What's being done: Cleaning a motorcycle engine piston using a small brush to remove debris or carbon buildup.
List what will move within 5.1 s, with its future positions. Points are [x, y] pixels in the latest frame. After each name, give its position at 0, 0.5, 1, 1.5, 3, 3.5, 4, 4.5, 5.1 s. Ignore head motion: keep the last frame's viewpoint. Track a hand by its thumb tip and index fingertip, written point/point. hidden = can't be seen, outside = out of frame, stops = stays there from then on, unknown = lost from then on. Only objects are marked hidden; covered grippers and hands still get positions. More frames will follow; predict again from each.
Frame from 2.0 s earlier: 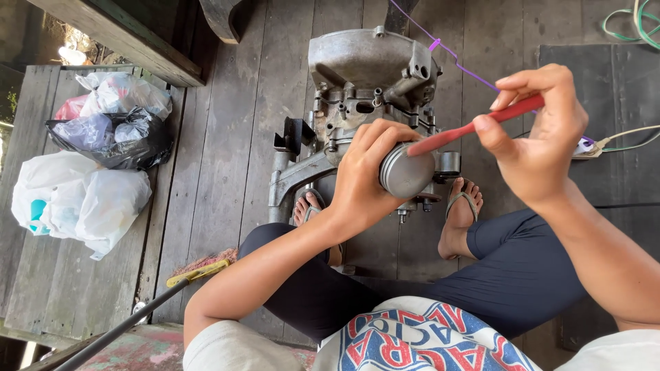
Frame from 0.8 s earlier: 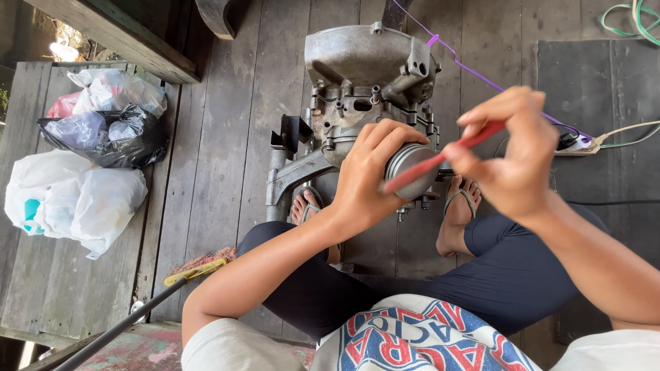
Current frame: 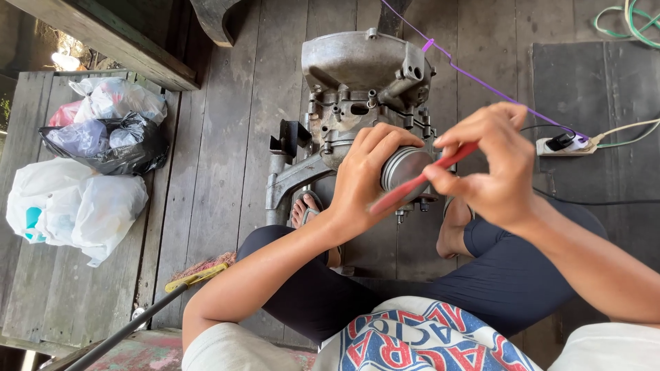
small red wire brush: [438, 169] [457, 151] [480, 129] [460, 158] [475, 137] [484, 134] [464, 148] [449, 172] [470, 142]
right hand: [425, 165]/[439, 145] [436, 153]/[459, 126] [462, 125]/[494, 103] [446, 160]/[462, 135] [451, 133]/[474, 113] [461, 133]/[486, 114] [443, 146]/[462, 122] [426, 174]/[439, 154] [447, 143]/[469, 117]

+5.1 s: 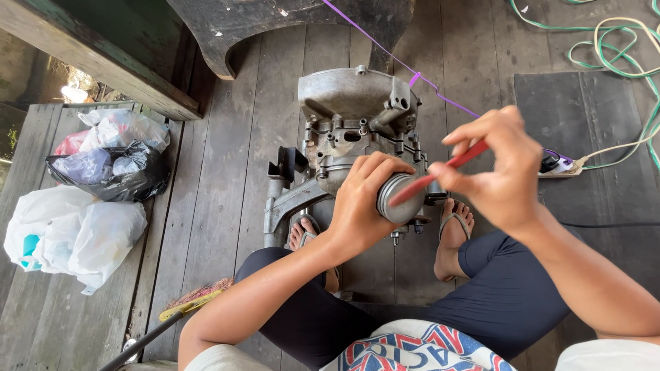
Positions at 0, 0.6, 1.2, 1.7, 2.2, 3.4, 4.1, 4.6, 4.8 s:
small red wire brush: [452, 165] [439, 181] [447, 179] [461, 152] [454, 178] [457, 185] [469, 160] [458, 174] [450, 193]
silver engine piston: [401, 199] [400, 198] [400, 198] [403, 201] [404, 202] [414, 206] stops
left hand: [407, 208]/[411, 172] [412, 204]/[410, 172] [404, 212]/[410, 172] [411, 213]/[410, 173] [414, 210]/[418, 177] [422, 216]/[424, 181] [414, 219]/[423, 180] stops
right hand: [432, 166]/[450, 143] [422, 181]/[431, 162] [418, 175]/[438, 165] [442, 148]/[461, 135] [434, 168]/[449, 148] [430, 178]/[439, 164] [446, 145]/[465, 128] [436, 158]/[450, 144] [420, 184]/[434, 173]

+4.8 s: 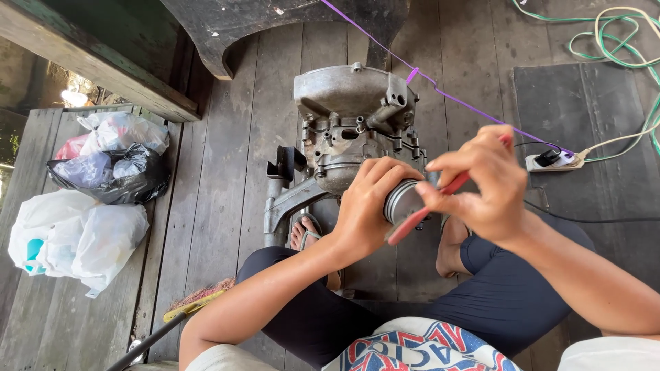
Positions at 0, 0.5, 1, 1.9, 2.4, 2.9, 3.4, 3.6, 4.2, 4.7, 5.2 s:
small red wire brush: [449, 190] [476, 160] [482, 159] [468, 173] [447, 199] [453, 185] [468, 163] [449, 192] [463, 164] [473, 158] [469, 165]
left hand: [414, 215]/[419, 179] [420, 220]/[425, 182] [420, 219]/[425, 182] [414, 221]/[425, 182] [414, 218]/[421, 181] [415, 220]/[421, 181] [415, 222]/[423, 181] [416, 221]/[421, 184] [412, 223]/[418, 185] [415, 222]/[426, 187] [434, 229]/[427, 189]
right hand: [419, 181]/[432, 170] [450, 146]/[473, 128] [458, 144]/[479, 129] [442, 162]/[456, 149] [414, 197]/[425, 188] [425, 178]/[436, 169] [440, 153]/[453, 142] [419, 186]/[431, 185] [432, 147]/[443, 145] [448, 135]/[461, 136] [448, 140]/[453, 150]

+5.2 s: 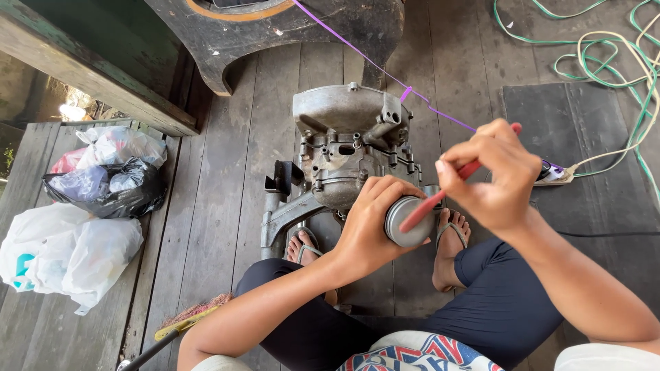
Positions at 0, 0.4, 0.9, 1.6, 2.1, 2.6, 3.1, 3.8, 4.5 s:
small red wire brush: [460, 176] [469, 175] [451, 184] [456, 167] [464, 164] [455, 170] [454, 188] [454, 185] [437, 204]
left hand: [428, 237]/[422, 199] [419, 238]/[424, 197] [422, 239]/[415, 201] [415, 238]/[417, 199] [416, 240]/[416, 201] [413, 242]/[414, 201] [416, 236]/[414, 203] [413, 241]/[417, 205] [413, 237]/[411, 208]
right hand: [440, 152]/[446, 162] [436, 169]/[447, 158] [413, 179]/[422, 173] [421, 163]/[428, 152] [428, 157]/[439, 151] [421, 165]/[430, 159] [419, 179]/[427, 178] [424, 172]/[422, 178] [406, 195]/[406, 202]

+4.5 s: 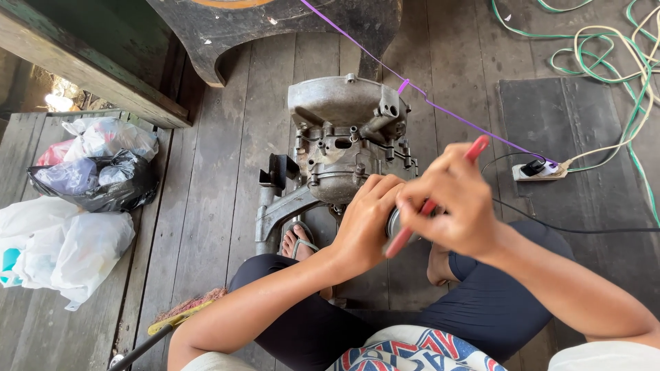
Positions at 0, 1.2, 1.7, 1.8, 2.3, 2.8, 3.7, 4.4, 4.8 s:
small red wire brush: [434, 200] [452, 170] [453, 172] [432, 201] [426, 205] [430, 202] [440, 198] [478, 156] [471, 158]
silver engine piston: [404, 223] [408, 220] [407, 221] [404, 220] [401, 220] [402, 218] [401, 211] [403, 213] [399, 207]
left hand: [410, 233]/[408, 204] [402, 229]/[410, 201] [401, 231]/[413, 201] [390, 226]/[407, 205] [403, 226]/[410, 206] [392, 220]/[407, 207] [399, 222]/[416, 188] [419, 228]/[419, 186] [421, 221]/[414, 180]
right hand: [403, 191]/[403, 198] [415, 160]/[418, 164] [409, 167]/[418, 169] [388, 197]/[394, 200] [383, 203]/[386, 210] [387, 198]/[393, 201] [398, 194]/[403, 201] [435, 158]/[440, 151] [433, 153]/[441, 146]

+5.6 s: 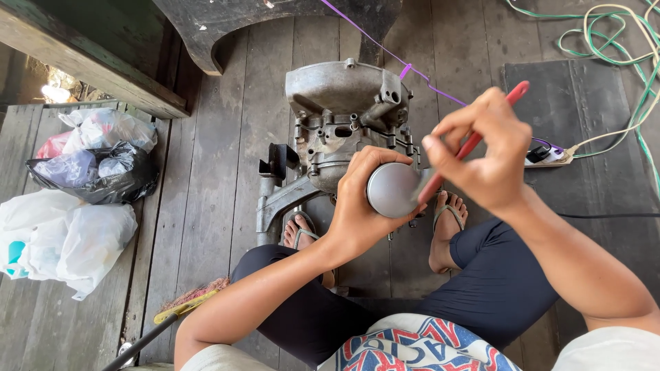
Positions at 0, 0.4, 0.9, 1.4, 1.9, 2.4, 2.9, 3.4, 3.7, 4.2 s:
small red wire brush: [471, 142] [465, 144] [474, 133] [476, 140] [470, 142] [455, 164] [448, 173] [449, 166] [443, 167] [434, 179]
left hand: [417, 209]/[407, 164] [415, 206]/[405, 162] [416, 206]/[404, 161] [422, 210]/[411, 164] [422, 210]/[412, 166] [406, 217]/[406, 169] [401, 213]/[408, 170] [408, 219]/[408, 173] [409, 219]/[409, 172] [406, 222]/[409, 183]
right hand: [431, 138]/[439, 134] [426, 139]/[434, 131] [436, 126]/[446, 117] [437, 132]/[449, 127] [430, 134]/[442, 128] [414, 163]/[419, 157] [406, 175]/[410, 174] [409, 169]/[413, 170] [406, 167]/[412, 166] [393, 181]/[399, 184]

